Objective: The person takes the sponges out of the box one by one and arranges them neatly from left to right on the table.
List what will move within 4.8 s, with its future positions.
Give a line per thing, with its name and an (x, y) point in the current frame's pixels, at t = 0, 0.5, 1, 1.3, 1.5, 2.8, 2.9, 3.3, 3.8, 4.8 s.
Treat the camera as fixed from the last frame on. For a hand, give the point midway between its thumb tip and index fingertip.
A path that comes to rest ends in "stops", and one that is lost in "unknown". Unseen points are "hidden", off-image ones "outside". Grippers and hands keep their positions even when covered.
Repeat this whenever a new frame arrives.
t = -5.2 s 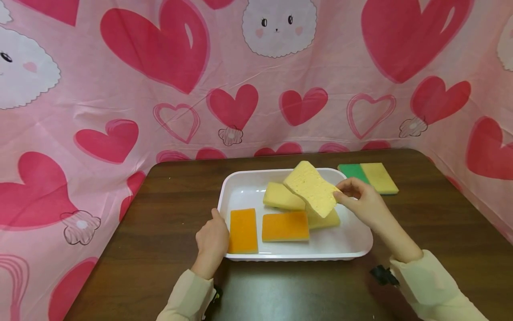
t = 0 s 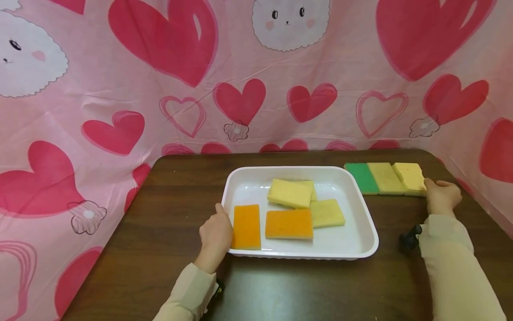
right hand: (433, 177) (417, 148) (377, 155) (352, 173) (333, 190) (305, 217) (304, 219) (304, 220) (303, 222) (310, 223)

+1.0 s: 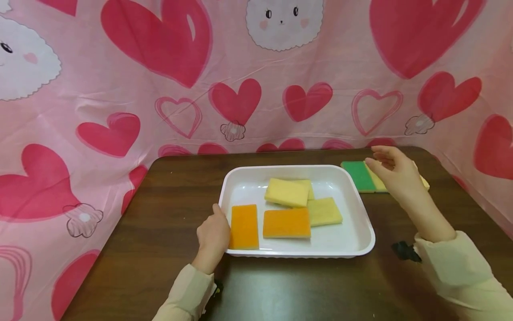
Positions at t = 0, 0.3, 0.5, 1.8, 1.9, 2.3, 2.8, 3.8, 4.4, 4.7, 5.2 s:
orange-topped sponge: (287, 223) (287, 223) (287, 223) (286, 224) (286, 225) (286, 226) (287, 228) (289, 224) (307, 210) (318, 205) (337, 198)
right hand: (373, 153) (348, 171) (329, 188) (302, 216) (301, 218) (301, 219) (301, 221) (308, 222) (327, 217) (339, 214) (360, 207)

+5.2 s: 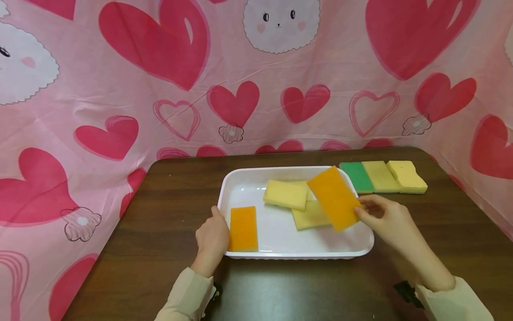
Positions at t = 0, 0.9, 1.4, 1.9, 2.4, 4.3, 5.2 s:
orange-topped sponge: (335, 199) (379, 189) (385, 199) (377, 206) (374, 208) stops
right hand: (359, 207) (405, 205) (410, 212) (401, 218) (396, 219) (397, 211) (364, 200)

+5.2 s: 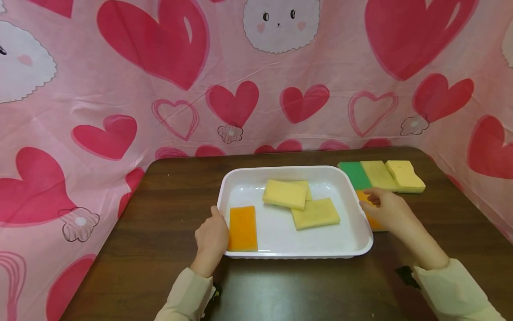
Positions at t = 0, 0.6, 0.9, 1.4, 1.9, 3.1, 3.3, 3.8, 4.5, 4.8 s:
right hand: (363, 200) (337, 207) (331, 209) (328, 216) (328, 211) (326, 219) (326, 219) (325, 218) (328, 215) (327, 213)

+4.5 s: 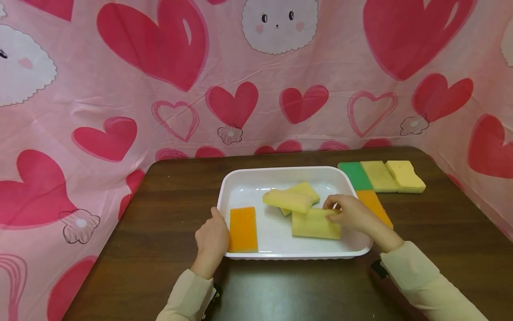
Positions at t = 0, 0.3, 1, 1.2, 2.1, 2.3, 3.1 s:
flat yellow sponge: (316, 224) (316, 221) (319, 209) (321, 208) (347, 192) (357, 190) (387, 185)
right hand: (328, 216) (327, 213) (335, 206) (339, 204) (369, 193) (379, 191) (412, 189)

